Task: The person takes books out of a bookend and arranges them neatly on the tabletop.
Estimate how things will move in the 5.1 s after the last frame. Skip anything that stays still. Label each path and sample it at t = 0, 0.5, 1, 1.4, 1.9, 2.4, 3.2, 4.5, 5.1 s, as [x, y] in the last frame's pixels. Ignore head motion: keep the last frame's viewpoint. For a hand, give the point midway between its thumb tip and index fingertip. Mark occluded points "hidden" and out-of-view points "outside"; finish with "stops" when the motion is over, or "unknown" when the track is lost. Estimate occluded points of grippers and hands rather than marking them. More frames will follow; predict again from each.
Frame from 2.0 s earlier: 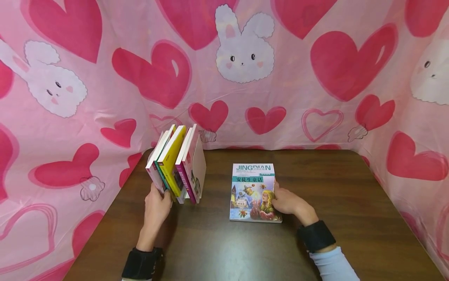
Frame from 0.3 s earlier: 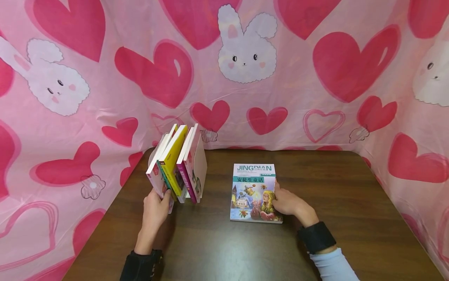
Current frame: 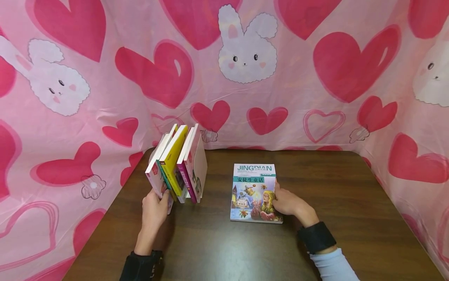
pink illustrated storybook: [157, 170] [156, 172] [154, 176] [152, 179] [151, 181] [150, 183] [147, 188] [146, 197] [147, 202]
left hand: [163, 188] [162, 190] [158, 193] [155, 195] [153, 198] [152, 200] [149, 207] [146, 221] [146, 225]

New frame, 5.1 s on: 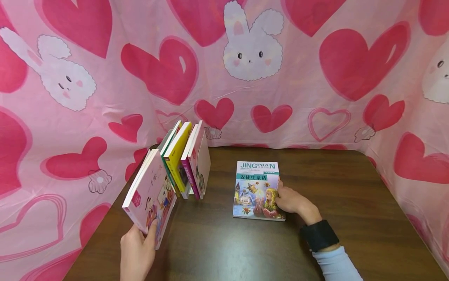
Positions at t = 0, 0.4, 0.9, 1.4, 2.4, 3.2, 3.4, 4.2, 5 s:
pink illustrated storybook: [151, 197] [154, 201] [159, 201] [162, 200] [178, 196] [187, 190] [190, 189] [197, 185] [204, 182]
left hand: [150, 220] [154, 223] [158, 224] [163, 223] [176, 219] [186, 211] [186, 208] [192, 202] [199, 197]
right hand: [278, 192] [278, 192] [279, 192] [279, 192] [279, 192] [280, 190] [278, 187] [266, 180] [241, 175]

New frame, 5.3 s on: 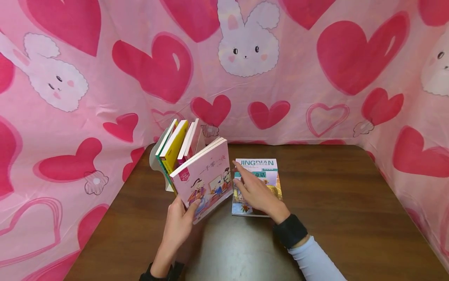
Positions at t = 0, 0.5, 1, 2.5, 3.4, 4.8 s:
pink illustrated storybook: [203, 180] [208, 179] [210, 178] [224, 176] [233, 173] [240, 173]
left hand: [197, 194] [201, 191] [198, 189] [206, 181] [212, 175] [219, 175]
right hand: [233, 172] [231, 172] [233, 172] [244, 174] [253, 174] [261, 175]

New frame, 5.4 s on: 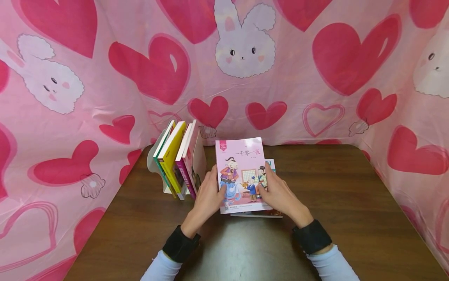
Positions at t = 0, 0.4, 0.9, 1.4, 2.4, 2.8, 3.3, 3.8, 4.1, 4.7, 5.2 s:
pink illustrated storybook: [242, 175] [245, 176] [250, 176] [252, 179] [254, 183] stops
left hand: [222, 176] [225, 176] [230, 176] [234, 180] [236, 184] [236, 183] [237, 184] [237, 186] [237, 186] [238, 186] [237, 183]
right hand: [262, 177] [264, 177] [269, 177] [271, 179] [272, 183] [272, 183] [273, 183] [273, 185] stops

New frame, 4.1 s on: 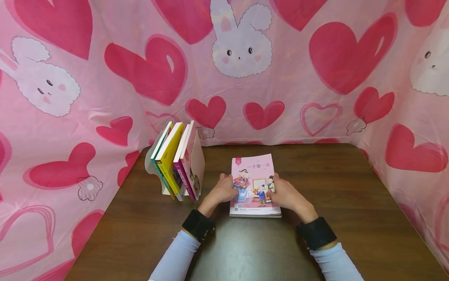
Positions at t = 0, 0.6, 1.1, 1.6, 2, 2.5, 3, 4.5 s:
left hand: [236, 186] [237, 187] [235, 183] [236, 184] [236, 184] [236, 184] [231, 189] [167, 197]

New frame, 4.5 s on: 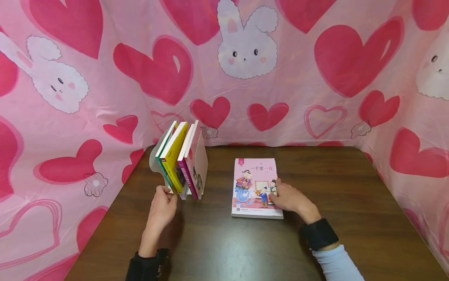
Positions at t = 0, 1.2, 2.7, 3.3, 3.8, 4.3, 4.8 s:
green-covered book: [165, 153] [165, 153] [163, 159] [162, 159] [162, 160] [161, 162] [158, 163]
left hand: [170, 195] [170, 183] [167, 183] [169, 179] [168, 179] [167, 179] [164, 180]

